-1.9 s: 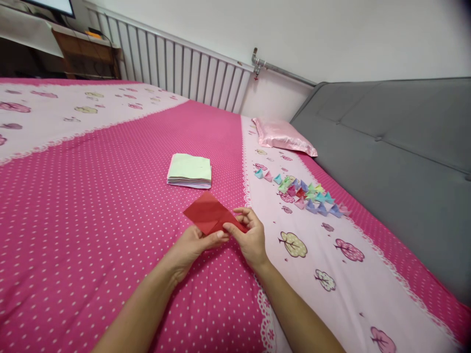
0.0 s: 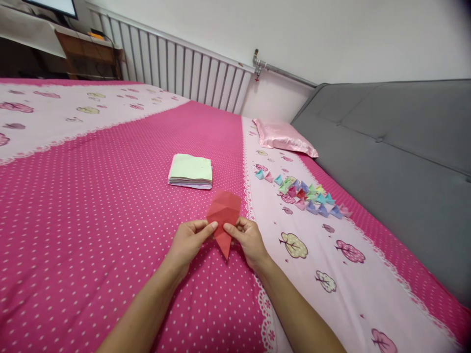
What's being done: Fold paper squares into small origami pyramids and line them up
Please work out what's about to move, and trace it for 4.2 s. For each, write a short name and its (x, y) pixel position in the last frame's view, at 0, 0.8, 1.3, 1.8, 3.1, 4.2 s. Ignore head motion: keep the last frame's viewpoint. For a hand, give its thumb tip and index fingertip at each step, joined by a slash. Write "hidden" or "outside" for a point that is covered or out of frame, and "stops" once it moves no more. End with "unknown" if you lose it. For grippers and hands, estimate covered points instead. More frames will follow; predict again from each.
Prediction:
red origami paper: (224, 218) (225, 226) (224, 233) (220, 236) (214, 243) (210, 229)
left hand: (219, 224)/(223, 227) (219, 223)/(222, 229) (223, 226)/(225, 228) (221, 225)/(220, 224) (220, 225)/(217, 218) (205, 216)/(205, 219)
right hand: (226, 226)/(226, 225) (235, 219)/(240, 204) (237, 221)/(233, 212) (228, 231)/(227, 218) (227, 230)/(224, 231) (241, 212)/(238, 216)

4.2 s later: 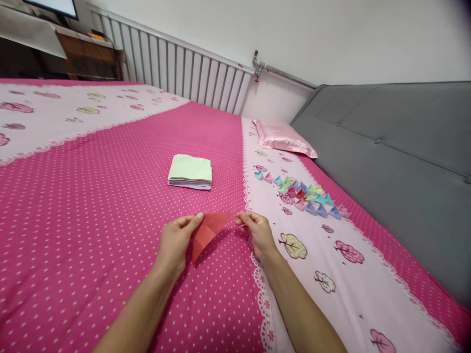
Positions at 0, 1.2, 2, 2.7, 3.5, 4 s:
red origami paper: (210, 229) (224, 234) (222, 238) (221, 241) (223, 240) (222, 237)
left hand: (205, 216)/(205, 220) (224, 232)/(219, 245) (224, 248)/(219, 228) (231, 256)/(219, 227) (237, 260)/(217, 227) (234, 253)/(216, 223)
right hand: (241, 213)/(238, 217) (226, 226)/(225, 224) (222, 237)/(213, 219) unknown

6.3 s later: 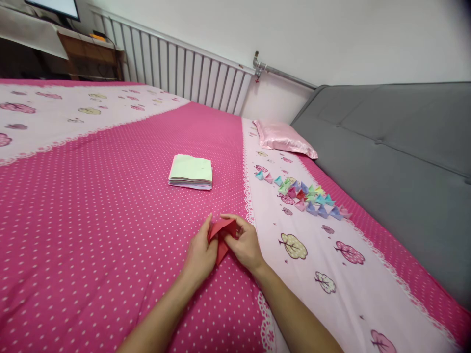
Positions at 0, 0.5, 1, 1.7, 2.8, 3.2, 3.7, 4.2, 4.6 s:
red origami paper: (222, 234) (217, 234) (217, 233) (225, 248) (230, 234) hidden hidden hidden hidden
left hand: (217, 238)/(213, 214) (216, 231)/(216, 214) (210, 223)/(215, 212) (228, 232)/(227, 230) (237, 259)/(235, 235) (232, 260)/(232, 233) (235, 260)/(229, 232) (233, 262)/(223, 230) unknown
right hand: (224, 233)/(221, 216) (229, 229)/(217, 220) (234, 234)/(217, 222) (228, 225)/(227, 224) (232, 223)/(226, 219) (211, 247)/(208, 220) (214, 245)/(215, 216) (213, 249)/(215, 222) (215, 248)/(217, 223)

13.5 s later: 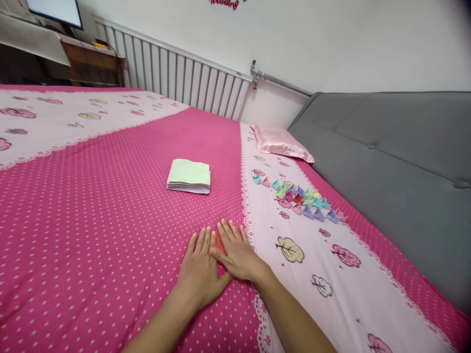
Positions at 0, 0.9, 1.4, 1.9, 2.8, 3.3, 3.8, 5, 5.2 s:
red origami paper: (219, 241) (223, 242) (222, 240) (222, 234) (227, 248) (220, 235) (219, 235) (214, 232) (215, 233)
left hand: (232, 267)/(217, 234) (235, 269)/(215, 234) (236, 260)/(213, 227) (220, 229)/(220, 227) (229, 239)/(230, 249) (218, 228)/(222, 228) (217, 227)/(222, 227) (211, 224)/(216, 227) (212, 225)/(216, 230)

